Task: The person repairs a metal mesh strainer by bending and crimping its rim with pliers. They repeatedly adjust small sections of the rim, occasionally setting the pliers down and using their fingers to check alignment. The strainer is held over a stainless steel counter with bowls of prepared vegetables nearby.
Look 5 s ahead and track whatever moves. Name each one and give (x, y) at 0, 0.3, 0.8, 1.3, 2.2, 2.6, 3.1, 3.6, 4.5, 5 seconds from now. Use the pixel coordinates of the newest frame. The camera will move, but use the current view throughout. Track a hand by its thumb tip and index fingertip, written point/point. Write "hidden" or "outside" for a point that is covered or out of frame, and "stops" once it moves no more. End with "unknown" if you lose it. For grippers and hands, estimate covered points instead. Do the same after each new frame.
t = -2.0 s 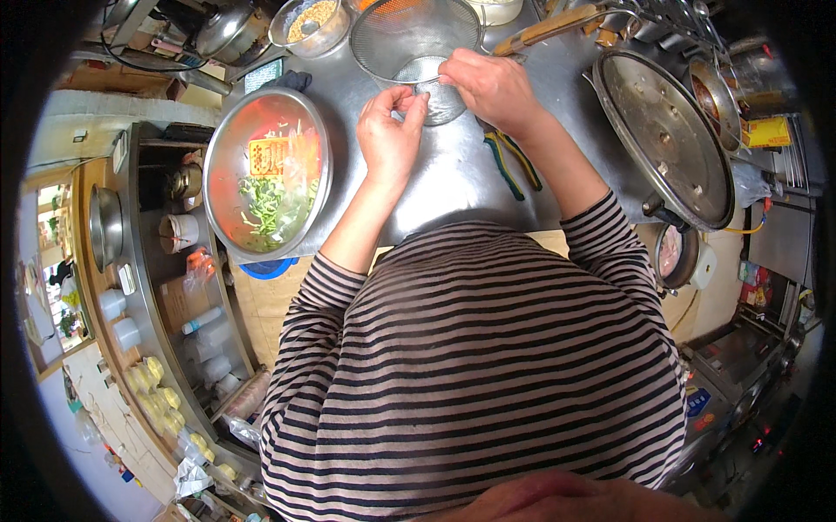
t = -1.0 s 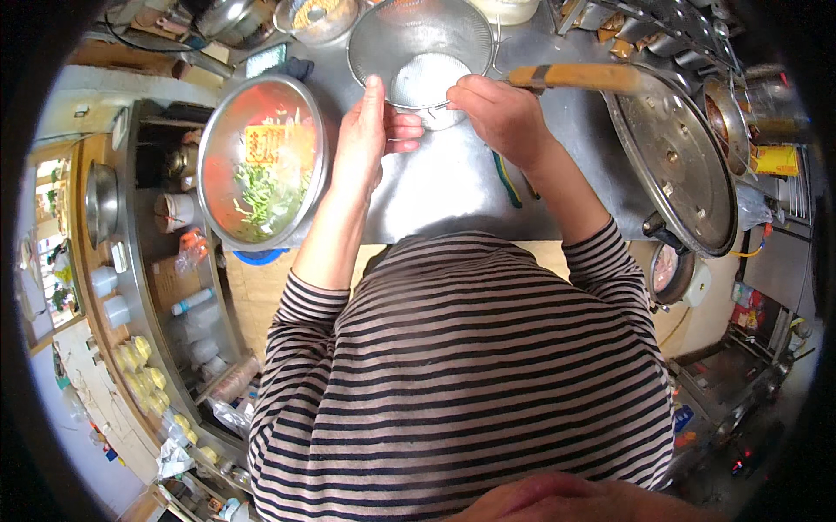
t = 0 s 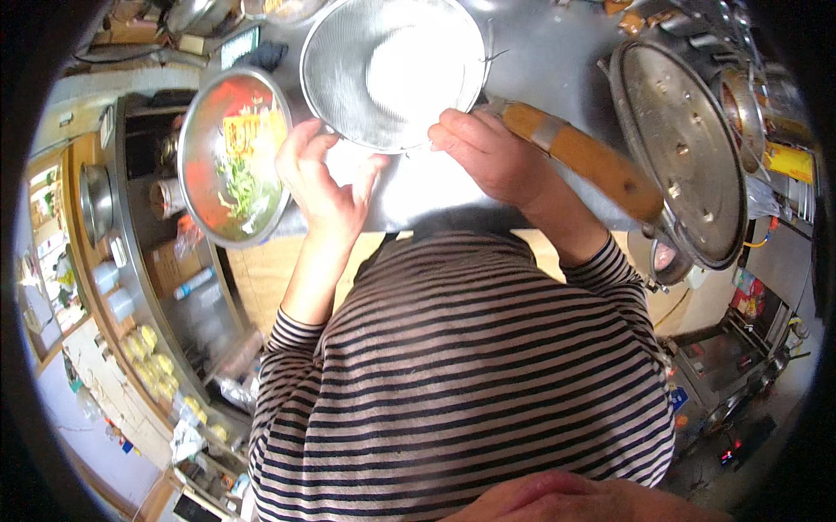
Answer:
metal mesh strainer with wooden handle: (398, 72) (400, 65) (399, 60) (401, 60) (419, 56) (421, 60) (418, 53) (415, 57) (419, 50) (425, 46)
left hand: (384, 154)/(346, 137) (406, 150)/(394, 126) (435, 137)/(422, 126) (429, 134)/(429, 120) (441, 135)/(445, 115) (424, 151)/(444, 96) (420, 129)/(417, 110) (432, 137)/(420, 109) (432, 118)/(423, 110) (435, 119)/(427, 114)
right hand: (449, 154)/(434, 135) (451, 132)/(439, 119) (456, 122)/(446, 115) (450, 119)/(443, 109) (493, 35)/(503, 53) (493, 29)/(506, 44) (462, 27)/(481, 33) (451, 24)/(474, 26) (524, 40)/(522, 57) (541, 158)/(571, 107)

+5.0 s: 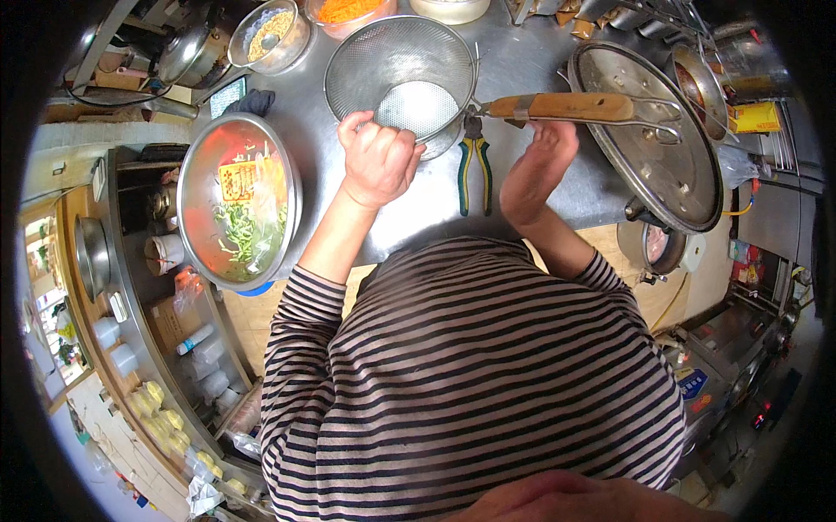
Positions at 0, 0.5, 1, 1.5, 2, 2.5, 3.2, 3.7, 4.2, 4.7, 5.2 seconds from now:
left hand: (420, 145)/(413, 140) (426, 146)/(416, 139) (407, 164)/(390, 154) (411, 155)/(405, 158) (407, 158)/(400, 166) (397, 158)/(392, 163) (395, 165)/(388, 165) (398, 158)/(406, 164) (398, 156)/(380, 136) (399, 158)/(391, 145) (400, 163)/(395, 149)
right hand: (518, 159)/(537, 113) (435, 146)/(425, 131) (439, 146)/(427, 134) (434, 151)/(433, 142) (429, 156)/(418, 138) (419, 151)/(424, 146) (408, 158)/(411, 148) (416, 151)/(404, 142) (416, 154)/(413, 147) (412, 156)/(411, 145) (427, 160)/(419, 144)

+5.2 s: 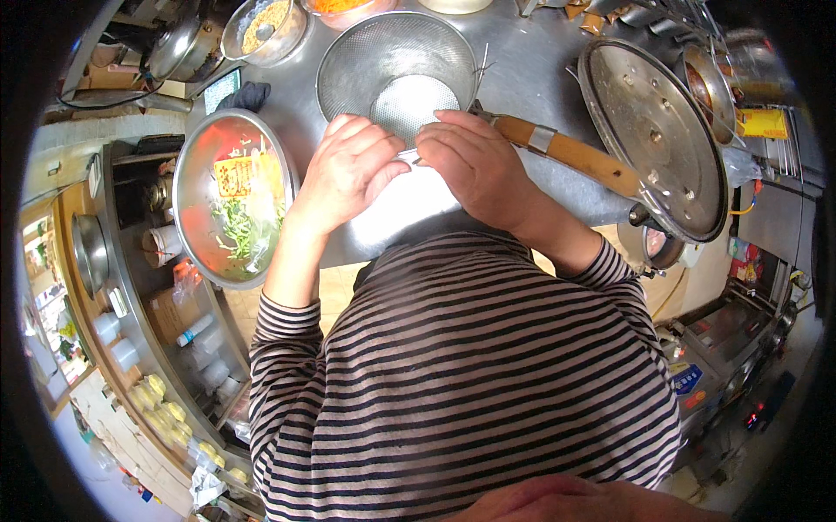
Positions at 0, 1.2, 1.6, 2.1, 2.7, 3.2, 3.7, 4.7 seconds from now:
left hand: (401, 165)/(397, 151) (397, 155)/(401, 140) (410, 153)/(412, 134) (413, 145)/(411, 128) (406, 143)/(405, 125) (411, 149)/(406, 125) (425, 155)/(406, 126) (420, 142)/(398, 130)
right hand: (430, 165)/(422, 148) (523, 119)/(538, 107) (497, 79)/(513, 91) (455, 57)/(467, 43) (441, 49)/(457, 37) (432, 21)/(450, 18) (428, 10)/(468, 26) (480, 42)/(496, 65)

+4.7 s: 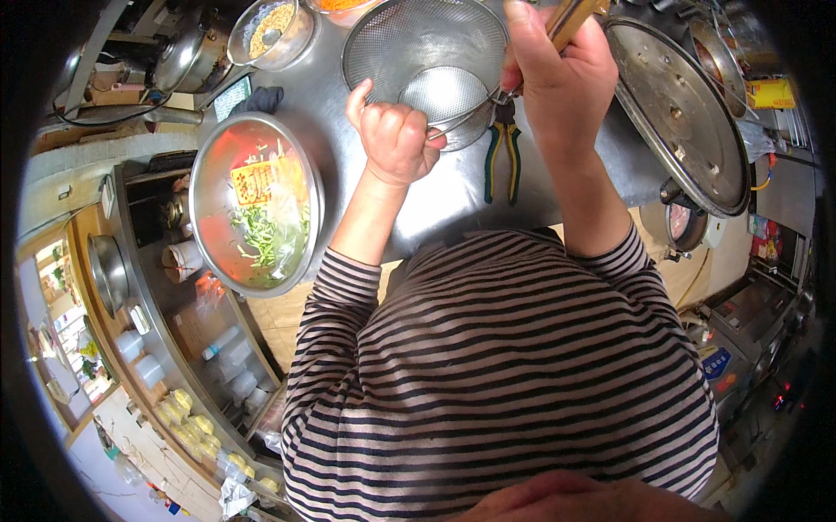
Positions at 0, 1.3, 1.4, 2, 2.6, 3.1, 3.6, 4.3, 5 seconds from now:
left hand: (450, 129)/(425, 118) (446, 133)/(429, 126) (445, 132)/(428, 127) (441, 142)/(408, 140) (413, 146)/(412, 141) (417, 146)/(410, 146) (416, 148)/(409, 150) (414, 142)/(408, 141) (417, 136)/(412, 132)
right hand: (508, 19)/(527, 41) (465, 138)/(470, 127) (462, 135)/(469, 133) (462, 139)/(455, 121) (458, 138)/(449, 121) (454, 131)/(454, 126) (446, 131)/(455, 136) (439, 130)/(446, 130) (442, 124)/(433, 115)

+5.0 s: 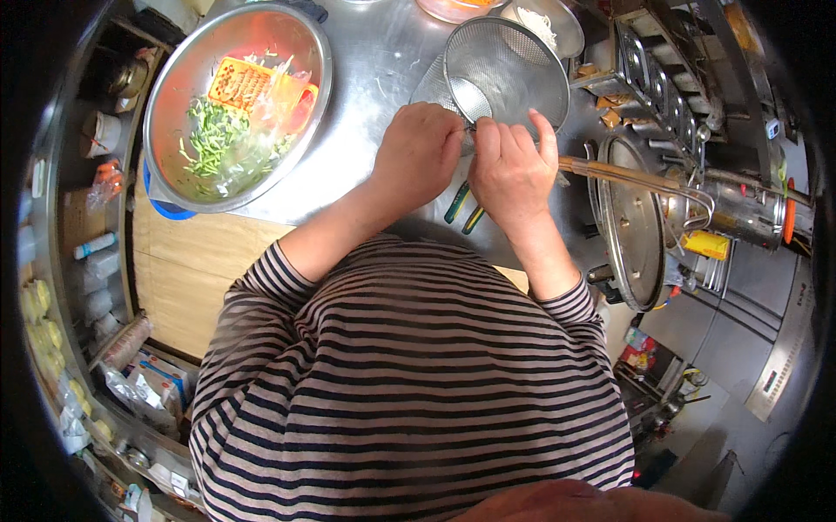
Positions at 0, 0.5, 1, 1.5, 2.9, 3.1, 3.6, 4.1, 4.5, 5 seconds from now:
metal mesh strainer with wooden handle: (502, 78) (496, 76) (501, 78) (509, 80) (518, 86) (517, 86) (505, 73) (515, 79) (527, 82) (548, 85)
left hand: (455, 134)/(455, 128) (469, 136)/(464, 132) (485, 139)/(488, 138) (486, 137)/(491, 135) (481, 141)/(484, 122) (476, 131)/(481, 119) (471, 120)/(472, 110) (464, 122)/(470, 111) (465, 145)/(482, 115) (463, 128)/(472, 118)
right hand: (484, 138)/(483, 127) (495, 143)/(487, 126) (497, 137)/(496, 126) (501, 132)/(504, 125) (496, 140)/(509, 132) (500, 143)/(507, 129) (495, 167)/(506, 156) (570, 161)/(602, 146) (572, 119)/(610, 106) (530, 102)/(561, 90)

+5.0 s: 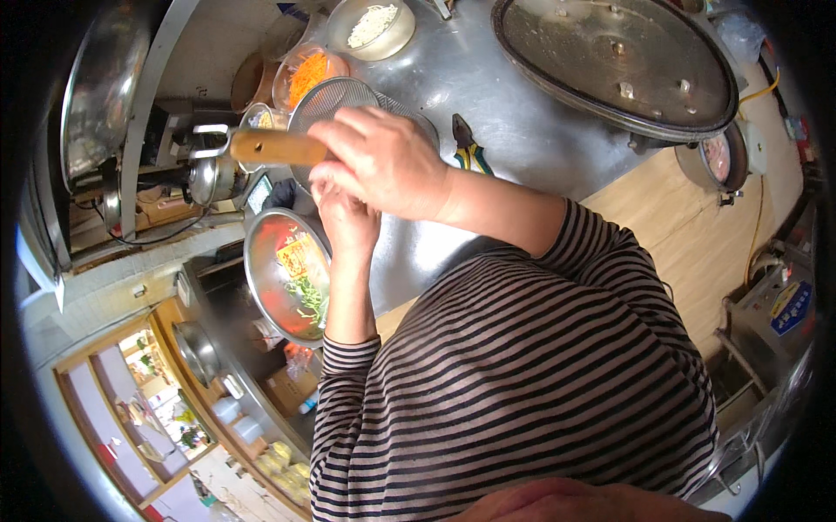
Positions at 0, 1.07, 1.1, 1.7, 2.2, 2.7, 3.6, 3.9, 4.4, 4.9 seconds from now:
metal mesh strainer with wooden handle: (350, 110) (349, 132) (349, 132) (360, 111) (342, 139) (360, 134) (370, 140) (371, 140) (370, 139) (374, 134)
left hand: (378, 181)/(371, 173) (371, 194)/(370, 171) (373, 196)/(372, 172) (383, 179)/(384, 174) (374, 186)/(365, 160) (421, 169)/(415, 177) (458, 163)/(432, 174) (457, 161)/(434, 179) stops
right hand: (316, 177)/(319, 137) (386, 200)/(386, 156) (386, 195)/(384, 156) (364, 161)/(371, 142) (411, 76)/(388, 94) (465, 16)/(416, 59) (437, 10)/(416, 48) (441, 9)/(415, 50) (445, 11)/(420, 51) (484, 9)/(437, 45)

